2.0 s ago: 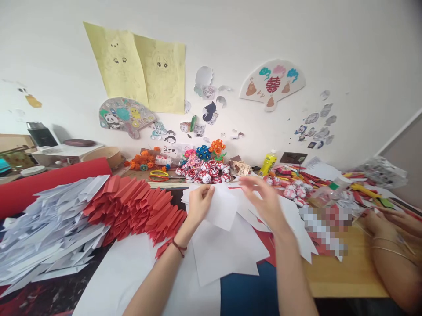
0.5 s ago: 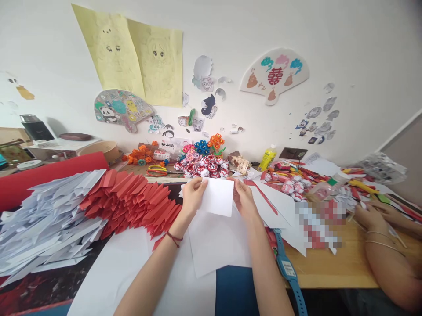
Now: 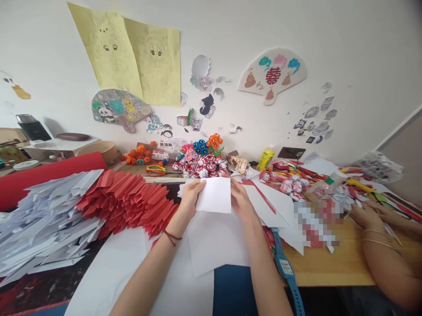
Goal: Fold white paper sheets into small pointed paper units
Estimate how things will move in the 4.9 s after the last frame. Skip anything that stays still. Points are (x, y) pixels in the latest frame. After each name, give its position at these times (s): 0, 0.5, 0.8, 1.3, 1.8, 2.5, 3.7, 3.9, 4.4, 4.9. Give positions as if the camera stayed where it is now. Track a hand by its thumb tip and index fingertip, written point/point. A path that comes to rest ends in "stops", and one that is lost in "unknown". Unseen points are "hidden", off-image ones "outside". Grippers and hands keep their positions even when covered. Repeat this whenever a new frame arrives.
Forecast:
small white paper sheet: (215, 195) (215, 194) (221, 188) (212, 193) (213, 189) (215, 206) (210, 206) (206, 202) (209, 197) (214, 205)
right hand: (228, 184)/(222, 174) (227, 185)/(226, 182) (229, 182)/(227, 183) (222, 188)/(218, 188) (220, 190)/(218, 189) (218, 192)/(219, 193) (218, 198)/(219, 202) (223, 199)/(222, 203) (222, 188)/(223, 193) (217, 191)/(217, 196)

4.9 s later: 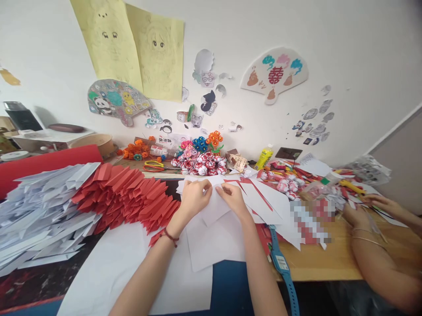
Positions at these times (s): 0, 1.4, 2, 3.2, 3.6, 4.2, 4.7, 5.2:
small white paper sheet: (214, 201) (219, 193) (216, 201) (211, 195) (212, 201) (209, 192) (205, 190) (207, 194)
left hand: (211, 188)/(211, 191) (206, 180)/(206, 183) (214, 187)/(214, 189) (202, 180)/(203, 182) (211, 184)/(210, 188) (199, 175)/(200, 180) (186, 171)/(188, 173) (196, 175)/(199, 179)
right hand: (217, 187)/(218, 192) (231, 181)/(230, 183) (221, 187)/(219, 187) (220, 188)/(218, 191) (218, 190)/(216, 193) (222, 196)/(221, 201) (225, 193)/(224, 198) (219, 195)/(215, 201)

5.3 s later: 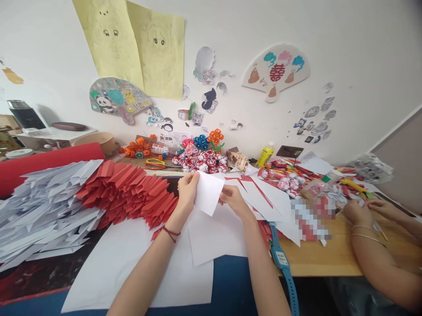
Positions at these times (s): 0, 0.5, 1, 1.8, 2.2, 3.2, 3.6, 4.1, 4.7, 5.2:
small white paper sheet: (209, 192) (209, 196) (210, 195) (215, 192) (220, 183) (213, 184) (217, 193) (215, 198) (221, 192) (213, 197)
left hand: (200, 174)/(201, 178) (205, 177)/(204, 182) (209, 182)/(208, 187) (204, 179)/(207, 182) (212, 177)/(213, 180) (221, 191)/(224, 175) (219, 187)/(219, 183) (214, 188)/(216, 188) (201, 183)/(202, 185) (206, 180)/(206, 184)
right hand: (220, 194)/(214, 195) (220, 195)/(212, 189) (219, 189)/(216, 182) (228, 183)/(225, 178) (232, 180)/(230, 181) (225, 184)/(222, 186) (224, 187)/(224, 184) (221, 187)/(220, 187) (235, 180)/(235, 181) (223, 188)/(222, 188)

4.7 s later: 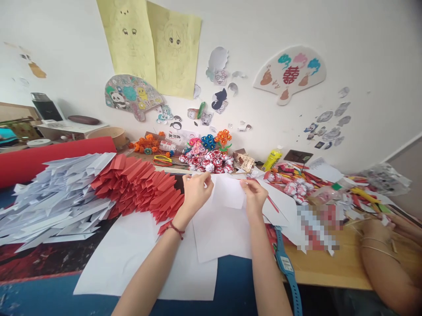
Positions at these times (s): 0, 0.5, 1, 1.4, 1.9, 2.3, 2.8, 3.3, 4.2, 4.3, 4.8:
small white paper sheet: (228, 191) (221, 197) (217, 205) (218, 198) (225, 197) (233, 191) (224, 195) (222, 187) (229, 191) (229, 190) (224, 193)
left hand: (209, 181)/(210, 183) (214, 179)/(214, 183) (217, 185)/(216, 187) (212, 178)/(212, 179) (219, 188)/(221, 189) (210, 178)/(210, 180) (216, 180)/(213, 175) (215, 180)/(212, 169) (235, 205)/(233, 185) (232, 200)/(231, 184) (212, 177)/(209, 184)
right hand: (243, 181)/(243, 182) (231, 188)/(229, 188) (227, 195)/(227, 199) (235, 183)/(228, 188) (233, 184)/(231, 184) (247, 181)/(244, 182) (236, 183)/(234, 188) (235, 185)/(234, 188) (237, 184)/(238, 192) (239, 184)/(235, 189) (231, 186)/(230, 185)

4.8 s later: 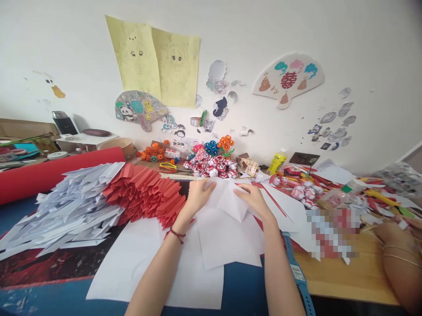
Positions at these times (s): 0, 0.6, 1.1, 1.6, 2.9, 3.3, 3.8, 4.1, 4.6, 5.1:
small white paper sheet: (228, 197) (225, 203) (226, 211) (226, 210) (223, 199) (221, 197) stops
left hand: (215, 182)/(212, 189) (210, 182)/(207, 171) (224, 193)/(223, 196) (225, 191)/(226, 194) (213, 192)/(209, 193) (210, 194)/(208, 195) (209, 196)/(206, 198) (211, 187)/(207, 187) (206, 198)/(206, 185) (211, 197)/(208, 182)
right hand: (234, 191)/(234, 190) (228, 193)/(227, 194) (228, 196)/(224, 199) (228, 194)/(226, 196) (232, 191)/(231, 191) (232, 191)/(232, 196) stops

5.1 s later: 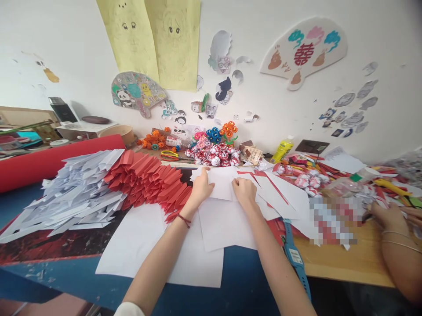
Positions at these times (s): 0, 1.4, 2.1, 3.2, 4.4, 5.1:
small white paper sheet: (222, 183) (223, 183) (222, 183) (221, 172) (227, 172) (223, 174)
left hand: (212, 184)/(210, 170) (213, 194)/(216, 179) (212, 196)/(217, 182) (211, 178)/(207, 157) (222, 175)/(226, 170) (221, 178)/(219, 175)
right hand: (236, 180)/(236, 185) (235, 181)/(236, 185) (235, 181)/(236, 185) (230, 174)/(227, 177) (232, 172)/(228, 180) (228, 176)/(227, 184)

